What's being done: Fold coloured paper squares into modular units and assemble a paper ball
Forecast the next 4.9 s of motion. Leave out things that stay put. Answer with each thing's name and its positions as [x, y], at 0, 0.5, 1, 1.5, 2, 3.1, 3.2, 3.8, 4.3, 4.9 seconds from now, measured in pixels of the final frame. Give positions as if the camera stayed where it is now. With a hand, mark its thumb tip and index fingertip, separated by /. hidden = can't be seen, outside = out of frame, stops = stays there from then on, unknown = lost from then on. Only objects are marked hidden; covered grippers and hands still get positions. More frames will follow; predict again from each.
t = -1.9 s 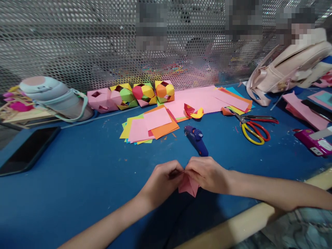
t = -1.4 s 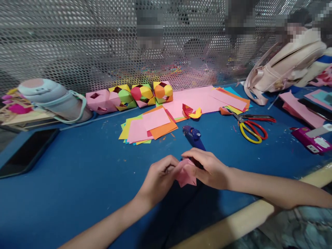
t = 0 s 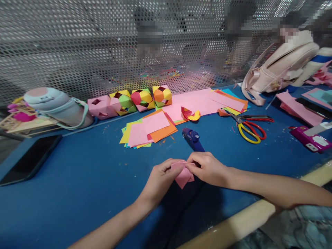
pink folded paper unit: [183, 174] [174, 161] [172, 159] [171, 161] [171, 162] [170, 160] [170, 158] [176, 168] [185, 182] [185, 183]
blue hot glue gun: [193, 140] [194, 140] [197, 140] [189, 158] [188, 159] [191, 157] [194, 155] [196, 144] stops
left hand: [184, 164]/[187, 164] [173, 154]/[175, 154] [171, 152]/[173, 154] [171, 151]/[173, 155] [171, 152]/[174, 156] [169, 151]/[172, 153] [169, 150]/[171, 152] [176, 158]/[177, 161] [185, 171]/[188, 175] [182, 167]/[187, 172]
right hand: [186, 164]/[191, 170] [196, 150]/[199, 139] [197, 152]/[192, 149] [191, 164]/[194, 165] [193, 167]/[194, 165] [194, 163]/[198, 165] [194, 161]/[198, 164] [200, 155]/[213, 158] [189, 168]/[191, 171] [191, 170]/[189, 175]

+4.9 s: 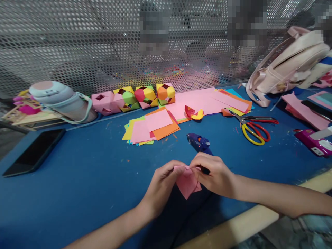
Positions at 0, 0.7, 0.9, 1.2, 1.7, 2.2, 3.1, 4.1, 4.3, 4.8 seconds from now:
pink folded paper unit: [187, 182] [191, 187] [190, 184] [187, 171] [187, 178] [189, 176] [191, 181] [189, 183] [188, 178] [184, 172]
left hand: [184, 166]/[189, 171] [189, 173]/[190, 178] [187, 171]/[188, 177] [184, 166]/[178, 171] [188, 168]/[194, 168] [184, 165]/[191, 165] [188, 171]/[195, 173] [188, 171]/[189, 177] [187, 169]/[187, 175] [184, 162]/[186, 164]
right hand: [194, 169]/[191, 174] [192, 171]/[194, 179] [193, 168]/[192, 174] [193, 165]/[196, 170] [193, 168]/[194, 175] [192, 168]/[193, 171] [189, 168]/[192, 171] [190, 171]/[193, 177] [190, 169]/[191, 172] [195, 166]/[197, 169]

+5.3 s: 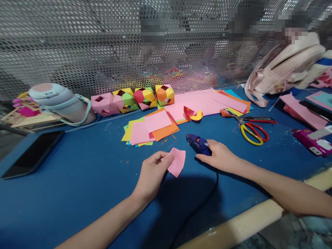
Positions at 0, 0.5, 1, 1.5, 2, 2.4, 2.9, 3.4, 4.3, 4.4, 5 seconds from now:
pink folded paper unit: [176, 162] [174, 162] [175, 164] [175, 165] [175, 165] [175, 164] [175, 164] [177, 167] [188, 182] [188, 182] [187, 185]
blue hot glue gun: [199, 145] [197, 159] [195, 163] [194, 163] [195, 163] [196, 161] [196, 162] [199, 145] stops
left hand: [175, 155]/[174, 158] [174, 154]/[172, 160] [175, 155]/[173, 161] [175, 155]/[174, 160] [175, 155]/[174, 161] [175, 155]/[173, 160] [174, 155]/[173, 160] [175, 159]/[173, 165] [185, 170]/[186, 174] [184, 170]/[185, 173] [185, 167]/[187, 173]
right hand: [199, 155]/[203, 151] [197, 167]/[200, 166] [198, 171]/[198, 170] [198, 171]/[200, 171] [198, 170]/[201, 171] [199, 168]/[202, 170] [199, 168]/[203, 170] [197, 151]/[202, 151] [191, 169]/[194, 173] [191, 170]/[192, 172] [194, 173]/[188, 175]

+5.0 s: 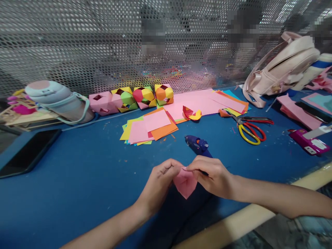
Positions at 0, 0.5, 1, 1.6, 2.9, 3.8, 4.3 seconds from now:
pink folded paper unit: [185, 183] [186, 185] [187, 185] [185, 175] [187, 177] [218, 124] [214, 121]
left hand: [184, 166]/[186, 172] [187, 171]/[187, 175] [186, 171]/[189, 178] [185, 167]/[183, 175] [185, 168]/[179, 175] [180, 168]/[182, 162] [181, 164]/[182, 171]
right hand: [193, 171]/[186, 174] [189, 171]/[191, 175] [190, 170]/[193, 177] [188, 171]/[186, 165] [191, 167]/[192, 174] [223, 121]/[221, 125] [216, 145]/[210, 140]

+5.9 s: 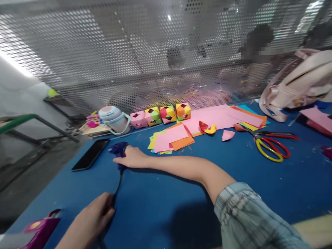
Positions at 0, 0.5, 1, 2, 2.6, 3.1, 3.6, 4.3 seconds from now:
orange folded paper unit with red inside: [203, 127] [203, 127] [203, 127] [198, 128] [198, 134] [198, 135] stops
red folded paper unit with yellow inside: [211, 130] [211, 130] [211, 130] [213, 122] [214, 134] [213, 134] stops
right hand: [113, 162]/[125, 158] [197, 159]/[194, 159] [230, 136]/[227, 138] [217, 125]/[214, 125] [219, 132]/[219, 131] [218, 133]/[217, 132] [215, 133]/[213, 133] [214, 131]/[209, 129]

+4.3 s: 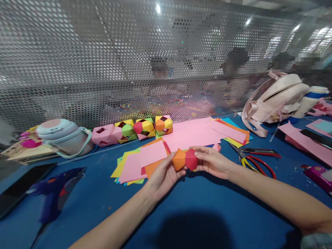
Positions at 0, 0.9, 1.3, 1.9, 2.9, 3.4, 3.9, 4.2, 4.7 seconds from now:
pink folded paper unit: [206, 160] [206, 160] [206, 158] [184, 160] [184, 168] stops
orange folded paper unit with red inside: [179, 160] [187, 138] stops
red folded paper unit with yellow inside: [191, 159] [191, 132] stops
orange folded paper unit with pink inside: [216, 147] [216, 147] [212, 151] [203, 158] [202, 168] [202, 164] [201, 159] stops
left hand: [177, 154]/[181, 149] [183, 146]/[183, 138] [206, 162]/[206, 163] [181, 163]/[182, 155] [181, 168]/[183, 158] [182, 162]/[183, 158] [183, 162]/[182, 157] [182, 162]/[182, 157] [182, 161]/[185, 158]
right hand: [194, 154]/[190, 150] [215, 144]/[207, 139] unknown

